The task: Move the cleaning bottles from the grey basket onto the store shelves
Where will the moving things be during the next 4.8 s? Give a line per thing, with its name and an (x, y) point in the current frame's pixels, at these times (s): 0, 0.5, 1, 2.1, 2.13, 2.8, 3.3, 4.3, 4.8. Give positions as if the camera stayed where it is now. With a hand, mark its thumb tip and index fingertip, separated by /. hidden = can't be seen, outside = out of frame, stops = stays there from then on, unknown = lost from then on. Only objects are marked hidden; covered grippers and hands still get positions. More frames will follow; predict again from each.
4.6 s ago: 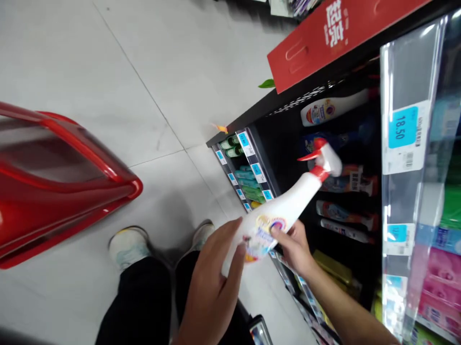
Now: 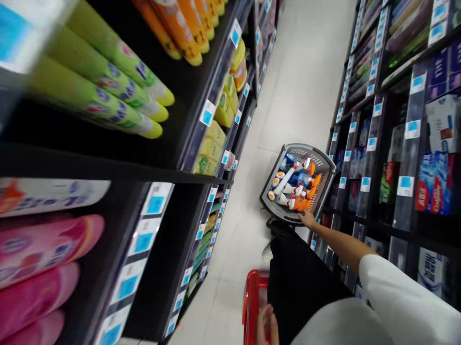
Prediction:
white spray bottle with red trigger: (285, 200) (285, 200) (287, 205) hidden hidden hidden hidden hidden outside
right hand: (296, 213)/(298, 214) (286, 202)/(288, 203) (290, 207)/(293, 209) unknown

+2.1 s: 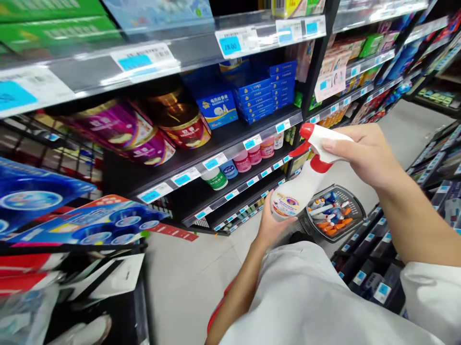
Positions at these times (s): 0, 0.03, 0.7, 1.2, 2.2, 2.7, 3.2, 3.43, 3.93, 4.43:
white spray bottle with red trigger: (299, 187) (298, 189) (290, 194) (287, 196) (253, 205) (235, 229) (237, 223) (222, 209) (204, 198) (197, 196)
left hand: (296, 218)/(274, 192) (296, 219)/(274, 192) (293, 229)/(276, 208) (291, 229)/(275, 209) (257, 237)/(244, 222) (244, 245)/(234, 240) (243, 237)/(243, 237) (246, 229)/(247, 229) (256, 219)/(257, 217) (257, 226)/(260, 224)
right hand: (316, 143)/(322, 157) (315, 142)/(322, 156) (297, 126)/(303, 145) (285, 124)/(301, 141) (246, 191)/(256, 182) (225, 245)/(227, 235) (230, 222)/(233, 217) (217, 211)/(217, 204) (204, 202)/(201, 195) (202, 206)/(199, 196)

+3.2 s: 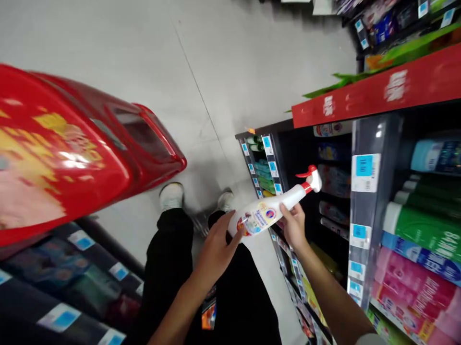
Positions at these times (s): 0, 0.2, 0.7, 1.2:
white spray bottle with red trigger: (272, 209) (299, 177) (328, 148) (333, 136)
left hand: (242, 224)/(236, 210) (251, 220)/(248, 212) (260, 234)/(261, 228) (246, 233)/(246, 229)
right hand: (281, 203)/(283, 201) (307, 174)/(313, 172) (325, 148)/(337, 145) (312, 136)/(327, 136)

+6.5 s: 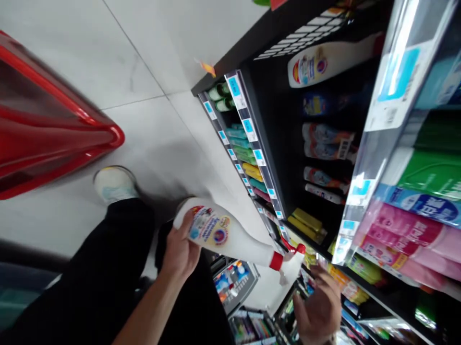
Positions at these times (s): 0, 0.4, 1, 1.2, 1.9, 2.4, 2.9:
white spray bottle with red trigger: (229, 237) (221, 222) (285, 130) (295, 107) (319, 73) (326, 73) (331, 72)
left hand: (194, 211)/(196, 209) (171, 211)/(179, 205) (180, 201)/(187, 197) (182, 189)/(189, 188) (203, 185)/(204, 187) (206, 185)/(206, 188) (206, 188)/(206, 190)
right hand: (293, 286)/(305, 277) (212, 235)/(223, 217) (267, 128)/(278, 129) (285, 106)/(293, 108) (305, 74)/(315, 80) (313, 75)/(329, 78) (316, 75)/(327, 76)

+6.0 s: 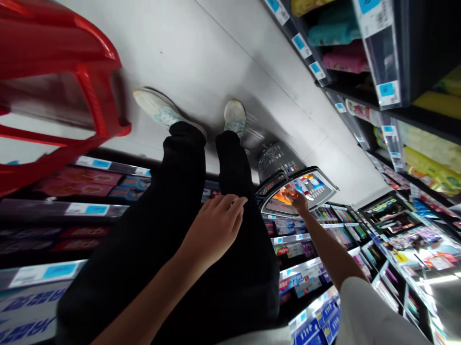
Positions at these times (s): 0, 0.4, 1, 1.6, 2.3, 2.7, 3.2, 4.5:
orange and blue spray cleaner twin pack: (288, 196) (311, 215) (323, 326) hidden hidden hidden hidden hidden
left hand: (240, 208)/(247, 201) (264, 207)/(270, 199) (279, 196)/(289, 189) unknown
right hand: (287, 193)/(291, 193) (326, 254)/(332, 240) outside (169, 228)/(235, 143) unknown

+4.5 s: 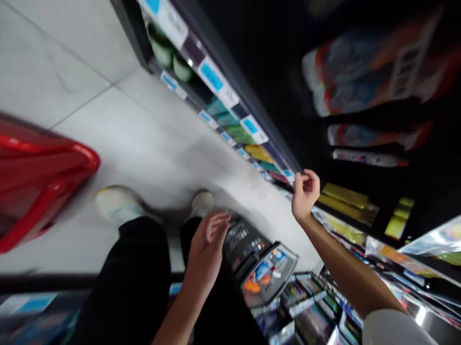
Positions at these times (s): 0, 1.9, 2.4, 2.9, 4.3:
orange and blue spray cleaner twin pack: hidden hidden (287, 307) (267, 273) (353, 121)
left hand: (227, 216)/(225, 214) (242, 261)/(237, 259) (255, 275)/(251, 272) (225, 256)/(229, 254) (240, 240)/(234, 228)

